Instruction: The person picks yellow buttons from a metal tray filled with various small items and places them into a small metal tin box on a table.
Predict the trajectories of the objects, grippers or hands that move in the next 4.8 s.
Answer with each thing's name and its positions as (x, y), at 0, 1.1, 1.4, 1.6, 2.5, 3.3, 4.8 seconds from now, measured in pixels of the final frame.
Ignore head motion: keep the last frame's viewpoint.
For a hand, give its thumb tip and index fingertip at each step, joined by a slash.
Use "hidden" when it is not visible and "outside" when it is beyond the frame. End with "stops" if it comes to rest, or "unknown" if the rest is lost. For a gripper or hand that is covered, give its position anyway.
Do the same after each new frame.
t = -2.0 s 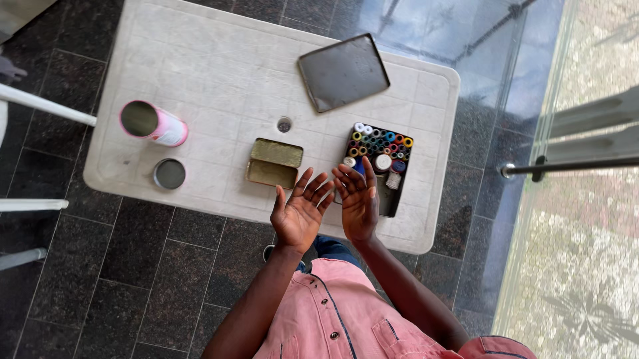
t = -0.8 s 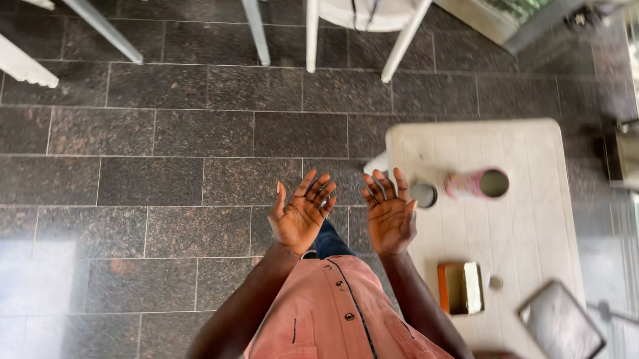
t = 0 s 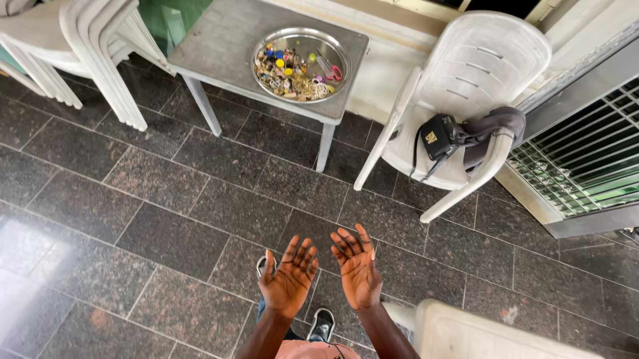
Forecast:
yellow rolled measuring tape: (313, 58) (313, 58) (313, 58) (313, 58) (313, 58) (313, 63) (327, 75)
left hand: (268, 251)/(297, 237) (225, 110)/(250, 107) (250, 80)/(272, 80) (264, 63)/(286, 64) (268, 30)/(285, 30) (258, 34)/(273, 34) (314, 68)/(319, 78)
right hand: (373, 253)/(358, 224) (295, 111)/(289, 103) (311, 76)/(302, 72) (322, 58)/(314, 55) (316, 27)/(313, 31) (313, 73)/(314, 59) (324, 76)/(332, 78)

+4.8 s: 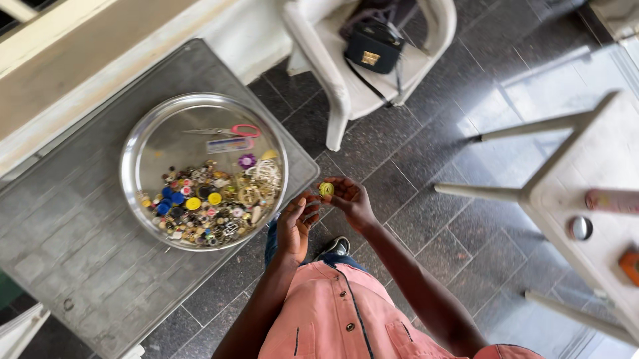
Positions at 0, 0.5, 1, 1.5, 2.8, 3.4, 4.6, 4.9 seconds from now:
yellow rolled measuring tape: (326, 189) (452, 225) (571, 266) (634, 303) outside outside outside outside
left hand: (301, 201)/(307, 192) (420, 226)/(424, 215) (536, 239)/(540, 240) (618, 253)/(616, 268) outside outside outside outside
right hand: (327, 196)/(326, 180) (472, 234)/(455, 214) (596, 287)/(572, 259) outside/(633, 303) outside outside outside outside

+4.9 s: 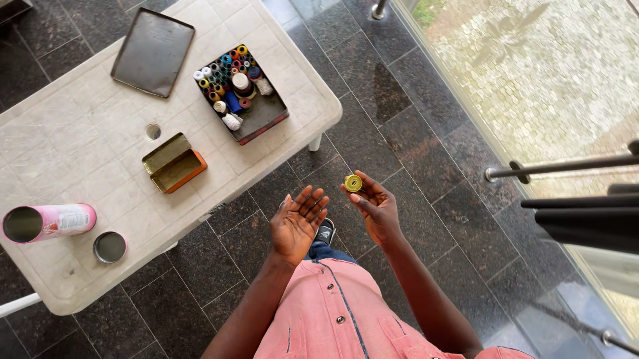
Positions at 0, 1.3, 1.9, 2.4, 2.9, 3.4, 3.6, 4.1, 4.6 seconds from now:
yellow rolled measuring tape: (353, 183) (272, 95) (270, 100) (267, 98) (263, 97) (263, 93) (263, 94) (266, 104) (266, 104)
left hand: (287, 196)/(310, 188) (202, 108)/(219, 95) (196, 104)/(209, 91) (198, 104)/(210, 92) (200, 105)/(210, 91) (201, 103)/(213, 90) (203, 103)/(215, 91) (204, 97)/(214, 84) (190, 87)/(202, 64)
right hand: (353, 197)/(357, 173) (266, 95)/(264, 82) (264, 87)/(266, 83) (261, 86)/(264, 84) (258, 86)/(262, 83) (259, 82)/(263, 81) (260, 83)/(263, 82) (265, 66)/(264, 66) (249, 20)/(238, 25)

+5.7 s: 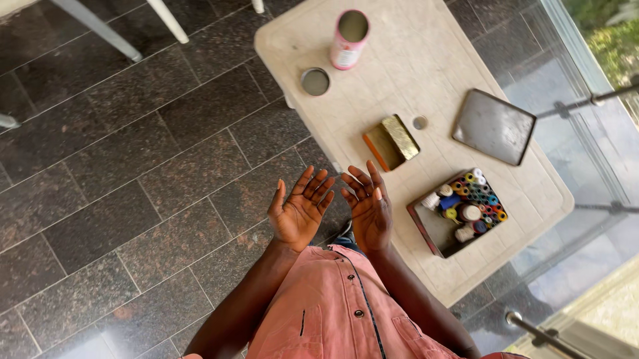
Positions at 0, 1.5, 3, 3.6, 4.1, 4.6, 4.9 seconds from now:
left hand: (278, 181)/(313, 167) outside outside outside outside outside outside
right hand: (379, 191)/(369, 161) outside outside outside outside outside outside

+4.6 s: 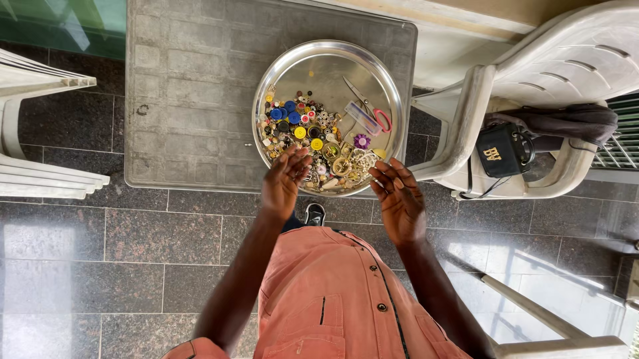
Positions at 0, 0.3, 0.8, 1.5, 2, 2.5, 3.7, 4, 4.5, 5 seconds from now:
bunch of blue buttons: (287, 113) (287, 113) (287, 113) (295, 120) (297, 123) (293, 121) (332, 178) (363, 203) (425, 298) outside
left hand: (283, 157)/(295, 146) (284, 132)/(284, 126) (285, 125)/(286, 111) (290, 128)/(289, 123) (289, 133)/(291, 122) (293, 135)/(288, 128) (325, 173)/(330, 170) (356, 204)/(358, 197) (416, 292)/(417, 281) outside/(451, 358)
right hand: (396, 182)/(392, 160) (384, 165)/(379, 145) (314, 143)/(313, 131) (303, 132)/(305, 119) (300, 138)/(300, 123) (299, 124)/(298, 119) (336, 178)/(336, 177) (369, 209)/(371, 206) (425, 304)/(422, 300) outside

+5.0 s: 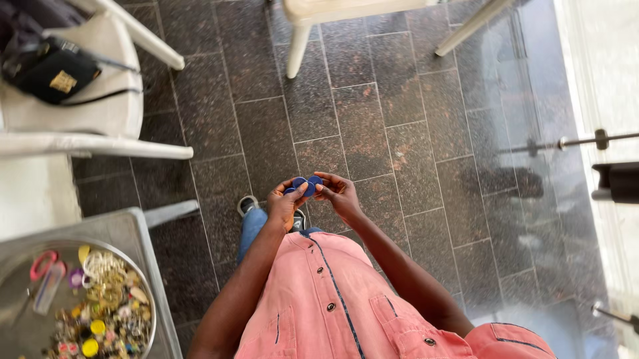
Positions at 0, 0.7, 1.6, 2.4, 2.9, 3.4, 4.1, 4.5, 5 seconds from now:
bunch of blue buttons: (305, 185) (366, 109) (463, 11) outside outside outside outside outside outside
left hand: (303, 185)/(300, 180) (364, 105)/(363, 107) (460, 0)/(459, 8) outside outside outside outside outside outside
right hand: (317, 185)/(315, 174) (374, 108)/(376, 104) (477, 15)/(476, 12) outside outside outside outside stops

